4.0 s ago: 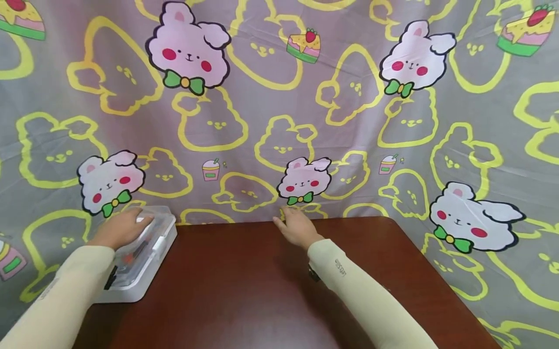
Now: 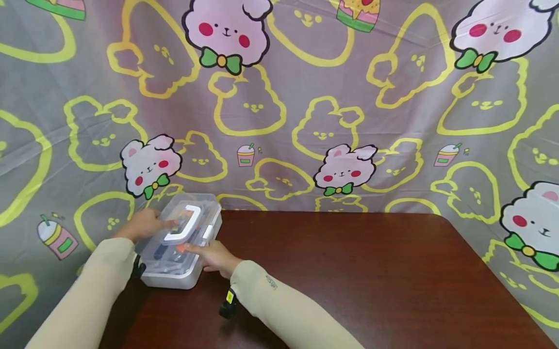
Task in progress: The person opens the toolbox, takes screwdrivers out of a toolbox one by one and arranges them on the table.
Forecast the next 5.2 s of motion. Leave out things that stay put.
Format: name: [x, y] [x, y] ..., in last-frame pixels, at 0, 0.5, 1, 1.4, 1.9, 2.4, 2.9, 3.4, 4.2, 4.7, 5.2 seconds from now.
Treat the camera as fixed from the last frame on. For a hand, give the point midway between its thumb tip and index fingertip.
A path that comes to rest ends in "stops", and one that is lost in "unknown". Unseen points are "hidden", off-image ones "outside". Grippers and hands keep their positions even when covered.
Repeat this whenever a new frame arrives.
white plastic toolbox with clear lid: [182, 242] [187, 246] [194, 249] [199, 253] [208, 256] [217, 260] [226, 263] [234, 264] [240, 266] stops
left hand: [167, 221] [173, 226] [181, 230] [189, 233] [199, 237] [209, 241] [219, 243] [228, 247] [230, 246] [262, 273] [270, 300]
right hand: [187, 246] [196, 251] [205, 255] [213, 257] [222, 262] [234, 265] [248, 266] [259, 270] [267, 267] [273, 255] [270, 250]

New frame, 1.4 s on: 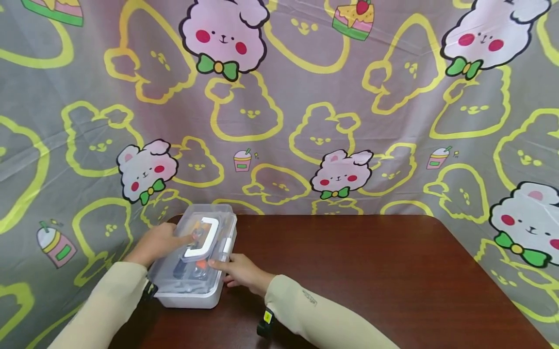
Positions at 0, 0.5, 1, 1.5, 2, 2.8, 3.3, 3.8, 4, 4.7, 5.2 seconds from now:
white plastic toolbox with clear lid: [197, 258] [205, 262] [215, 265] [224, 268] [232, 269] [238, 271] stops
left hand: [185, 238] [196, 242] [206, 246] [216, 248] [226, 252] [228, 251] [261, 277] [269, 305] [266, 309] [259, 308] [260, 306]
right hand: [211, 262] [220, 267] [232, 269] [246, 271] [257, 274] [265, 272] [271, 259] stops

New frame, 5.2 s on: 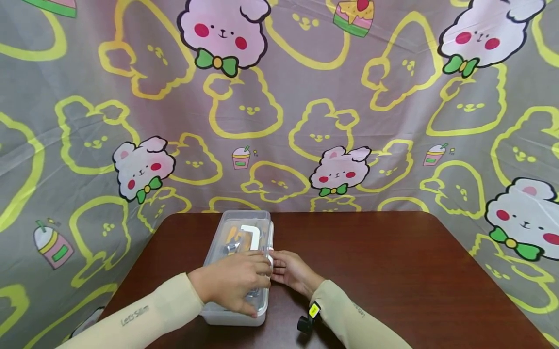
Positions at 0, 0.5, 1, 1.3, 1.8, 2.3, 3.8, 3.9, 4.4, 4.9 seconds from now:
white plastic toolbox with clear lid: [238, 268] [239, 268] [240, 267] [239, 266] [238, 266] [237, 267] [232, 265] [232, 265] [229, 264] [225, 264]
left hand: [263, 303] [265, 302] [264, 301] [263, 298] [254, 289] [247, 280] [201, 255] [202, 253] [186, 235] [167, 235]
right hand: [268, 254] [268, 254] [272, 252] [278, 254] [280, 262] [281, 268] stops

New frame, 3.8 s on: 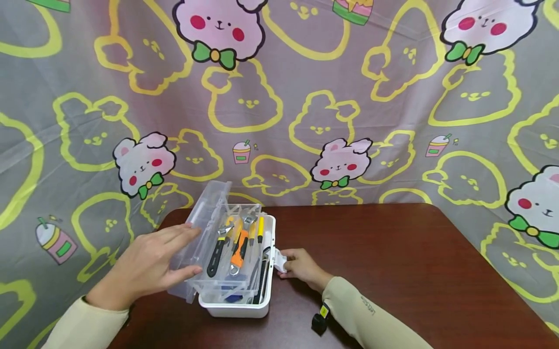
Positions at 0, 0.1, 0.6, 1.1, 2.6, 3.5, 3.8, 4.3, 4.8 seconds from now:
white plastic toolbox with clear lid: [234, 262] [234, 262] [231, 260] [227, 260] [221, 260] [217, 260] stops
left hand: [202, 253] [203, 251] [187, 233] [168, 234] [139, 243] [133, 255] [137, 258] [140, 269] [143, 271]

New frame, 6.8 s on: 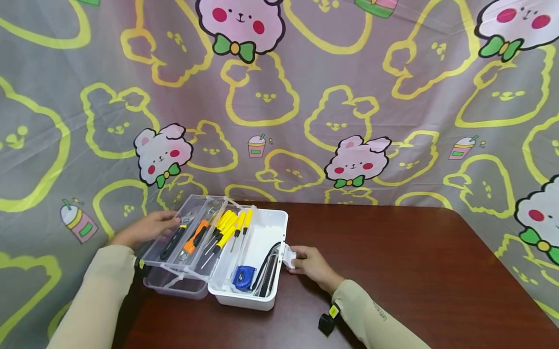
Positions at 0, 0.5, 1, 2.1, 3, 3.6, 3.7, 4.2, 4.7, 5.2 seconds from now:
left hand: [179, 219] [176, 222] [180, 203] [177, 211] [176, 214] [176, 214] [177, 214] [177, 214] [176, 218] [175, 222]
right hand: [288, 257] [290, 255] [290, 255] [289, 256] [289, 254] [288, 231] [284, 227] [260, 212] [241, 211] [232, 215]

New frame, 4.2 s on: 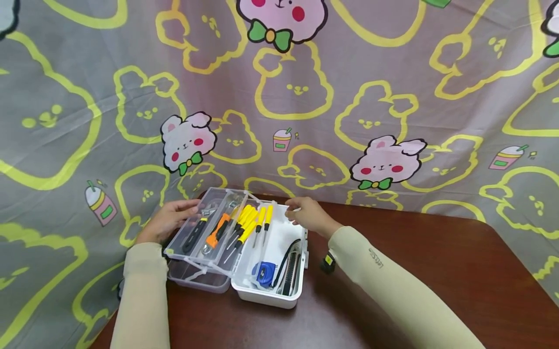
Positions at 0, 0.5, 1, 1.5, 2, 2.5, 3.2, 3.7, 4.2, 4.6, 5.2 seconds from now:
yellow-handled screwdriver: [259, 227] [259, 227] [259, 227] [259, 228] [262, 227] [263, 217] [267, 210] [279, 208] [298, 209] [308, 211] [325, 220]
right hand: [284, 209] [264, 207] [255, 210] [260, 219] [260, 216] [258, 204] [267, 191] [279, 188] [298, 190] [307, 194] [326, 205]

